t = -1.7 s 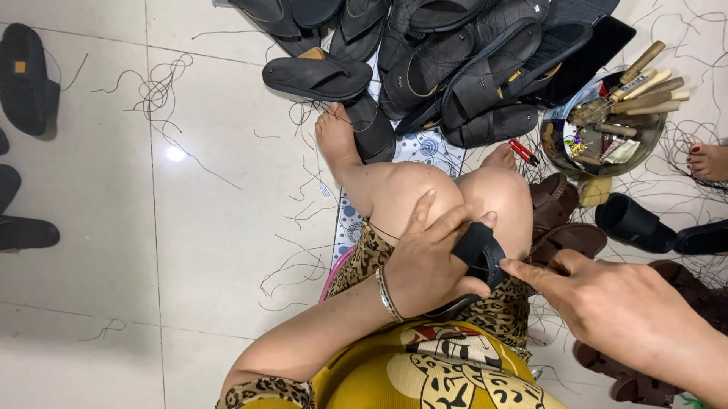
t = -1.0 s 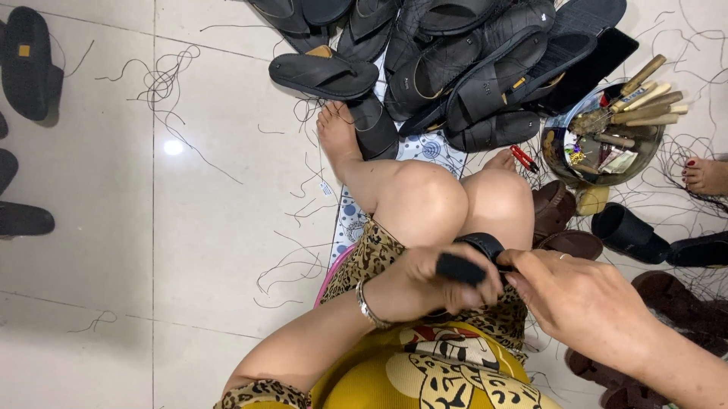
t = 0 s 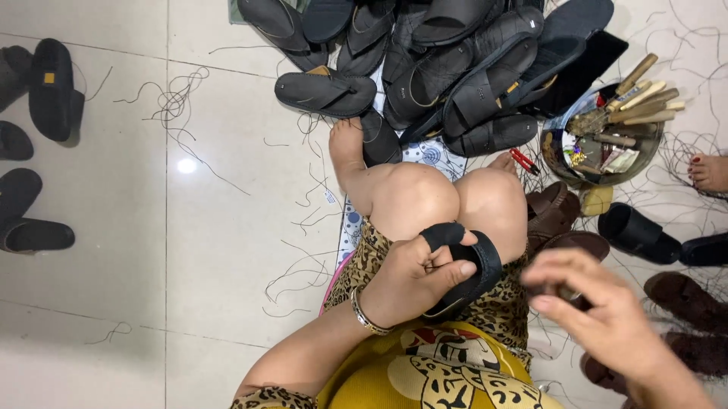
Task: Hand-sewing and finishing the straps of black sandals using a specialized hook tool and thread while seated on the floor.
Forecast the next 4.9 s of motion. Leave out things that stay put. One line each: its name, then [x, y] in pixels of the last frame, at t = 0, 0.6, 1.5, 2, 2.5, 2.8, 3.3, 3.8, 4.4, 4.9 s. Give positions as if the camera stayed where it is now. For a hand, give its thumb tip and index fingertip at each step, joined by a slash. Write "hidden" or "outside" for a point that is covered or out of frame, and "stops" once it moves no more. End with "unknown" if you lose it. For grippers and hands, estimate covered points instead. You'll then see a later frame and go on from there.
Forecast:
black cross-strap sandal: [471, 275] [466, 276] [466, 276] [466, 276] [466, 276] [460, 257] [486, 224] [470, 239] [484, 234] [478, 230]
wooden-handled hook tool: [563, 295] [555, 287] [542, 296] [534, 301] [536, 289] [536, 277] [537, 261] [539, 262] [542, 263] [503, 254]
black sewing thread: [448, 264] [503, 266] [445, 279] [401, 237] [474, 266] [348, 227] hidden hidden hidden hidden
left hand: [466, 269]/[473, 243] [454, 269]/[462, 248] [414, 298]/[394, 307] [316, 165]/[332, 187] [465, 271]/[441, 275] [284, 199]/[266, 200] [415, 249]/[398, 253] [416, 257]/[380, 204] [481, 271]/[457, 246] [483, 272]/[475, 246]
right hand: [539, 304]/[527, 281] [523, 284]/[520, 286] unknown

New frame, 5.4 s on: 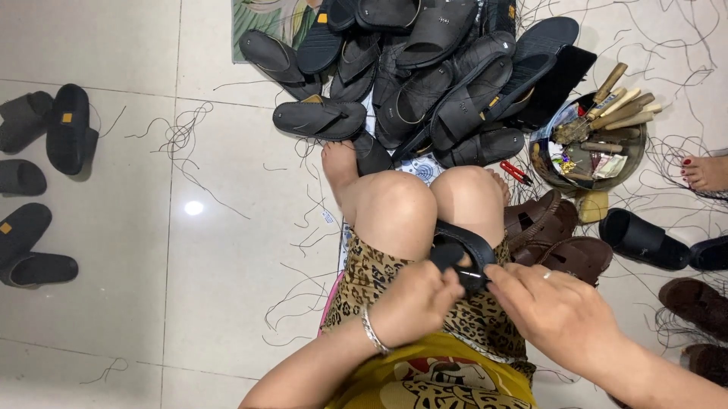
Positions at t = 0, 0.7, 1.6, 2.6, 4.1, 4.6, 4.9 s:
wooden-handled hook tool: [480, 276] [548, 339] hidden hidden [575, 284] [552, 312] hidden
black sewing thread: hidden [510, 302] [455, 286] [328, 249] hidden [482, 300] [542, 256]
left hand: [455, 287]/[457, 281] [436, 256]/[443, 239] [352, 241]/[372, 241] [263, 225]/[254, 237] [461, 277]/[469, 261] [461, 283]/[466, 261] [440, 283]/[444, 282]
right hand: [509, 290]/[501, 264] [530, 315]/[530, 336] [500, 309]/[492, 291] [542, 305]/[512, 270] [599, 308]/[565, 259] [518, 312]/[497, 301] [608, 242]/[618, 239]

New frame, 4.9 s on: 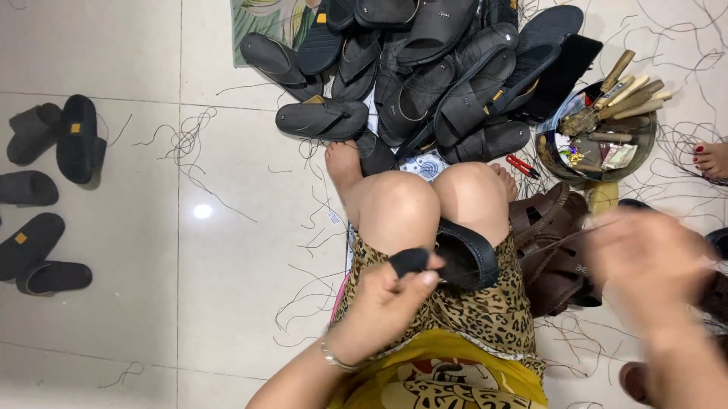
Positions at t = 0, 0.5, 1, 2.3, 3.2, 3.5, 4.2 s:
wooden-handled hook tool: hidden hidden hidden [480, 276] [599, 292] hidden hidden
black sewing thread: [540, 252] [450, 283] [396, 260] [374, 245] [470, 291] [510, 310] [470, 265]
left hand: [435, 284]/[440, 282] [352, 233]/[372, 240] [337, 226]/[348, 224] [481, 294]/[458, 258] [452, 270]/[443, 272] [435, 271]/[438, 251] [394, 283]/[415, 283]
right hand: [611, 234]/[620, 231] [510, 306]/[500, 286] [535, 246]/[530, 277] [498, 283]/[492, 264] [570, 308]/[549, 277] [527, 321]/[506, 319] [536, 269]/[528, 230]

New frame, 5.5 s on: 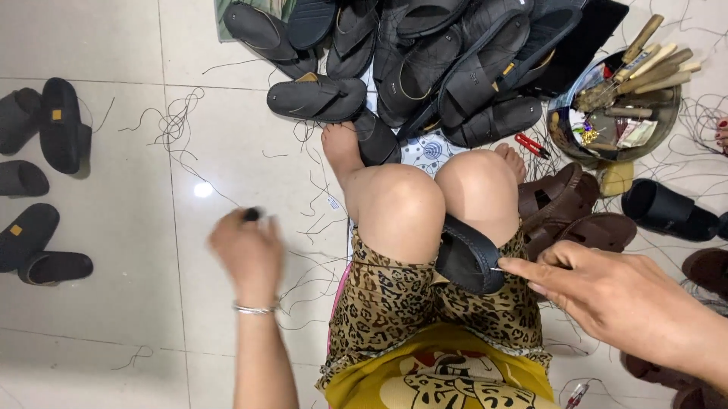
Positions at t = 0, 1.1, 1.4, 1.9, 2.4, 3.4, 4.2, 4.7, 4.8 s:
black cross-strap sandal: [469, 256] [469, 256] [469, 256] [469, 256] [469, 256] [469, 256] [473, 213] [477, 236] [477, 236]
wooden-handled hook tool: [506, 270] [504, 271] [547, 273] [564, 299] hidden hidden hidden hidden hidden
black sewing thread: [353, 259] hidden hidden [509, 289] [461, 287] hidden hidden hidden hidden
left hand: [275, 223]/[264, 218] [467, 302]/[474, 288] [468, 283]/[468, 273] [450, 268]/[455, 253] [420, 306]/[393, 325] [445, 277]/[453, 239] [466, 301]/[452, 269] [377, 257]/[342, 216] [450, 294]/[422, 231]
right hand: [560, 290]/[507, 259] [513, 277]/[503, 251] [576, 297]/[520, 257] [531, 298]/[533, 326] [687, 167]/[696, 152] [475, 310]/[478, 307] [535, 243]/[540, 218] [581, 279]/[567, 233] [563, 303]/[532, 267]

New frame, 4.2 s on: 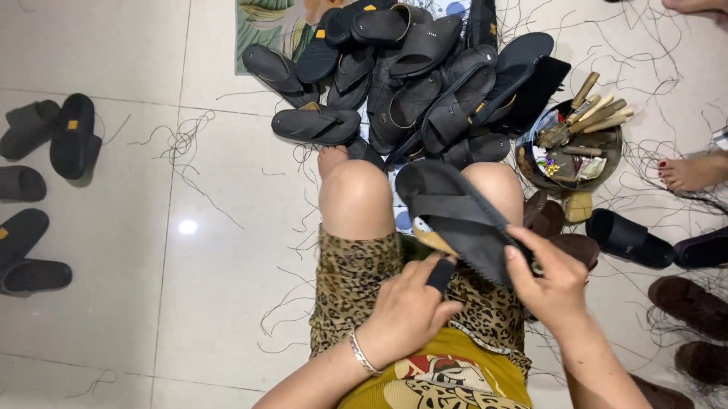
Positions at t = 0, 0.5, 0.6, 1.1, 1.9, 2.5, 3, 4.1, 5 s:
black cross-strap sandal: [457, 220] [461, 238] stops
wooden-handled hook tool: hidden hidden hidden [538, 291] [486, 285] [563, 306] hidden hidden [552, 302]
black sewing thread: hidden hidden hidden hidden hidden [507, 302] [466, 305] [466, 266] [491, 294]
left hand: [454, 303]/[441, 274] [373, 258]/[342, 222] [440, 285]/[413, 233] [480, 296]/[451, 278] [453, 295]/[463, 284] [468, 282]/[458, 280] [455, 326]/[457, 303] [416, 282]/[398, 295] [462, 302]/[463, 277]
right hand: [513, 250]/[515, 226] [555, 280]/[538, 238] [541, 304]/[511, 270] [546, 312]/[507, 275] [504, 296]/[499, 274] [538, 306]/[524, 306] [485, 321]/[464, 294] [543, 270]/[542, 235] [515, 306]/[510, 280]

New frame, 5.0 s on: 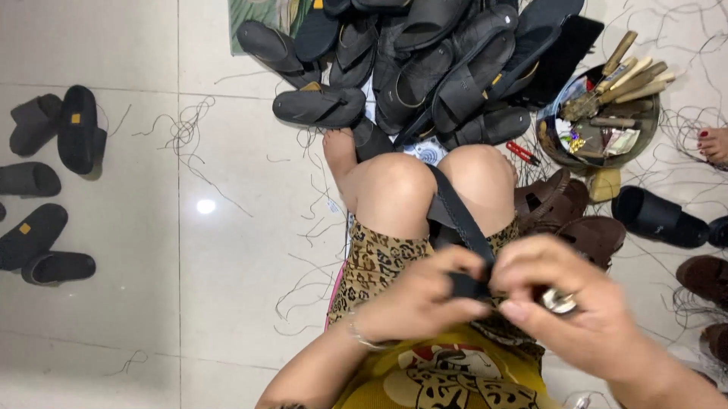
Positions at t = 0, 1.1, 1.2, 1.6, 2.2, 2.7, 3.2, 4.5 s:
black cross-strap sandal: [458, 220] [453, 223] [453, 225] [454, 235] [454, 235] [450, 233] [456, 236] [445, 227]
wooden-handled hook tool: [556, 301] [478, 271] [479, 271] [486, 278] [516, 281] [520, 288] [533, 295] hidden
black sewing thread: [491, 291] hidden hidden hidden [456, 275] [457, 288] hidden hidden
left hand: [461, 299]/[464, 273] [472, 283]/[461, 239] [470, 286]/[456, 240] [446, 283]/[455, 269] [447, 287]/[455, 260] [459, 297]/[453, 272] [458, 287]/[466, 232] [395, 280]/[415, 280]
right hand: [517, 304]/[511, 278] [497, 280]/[502, 264] [491, 281]/[496, 265] [500, 290]/[492, 264] [554, 307]/[513, 272] [534, 308]/[495, 268] [554, 325]/[505, 282] [589, 243]/[580, 227]

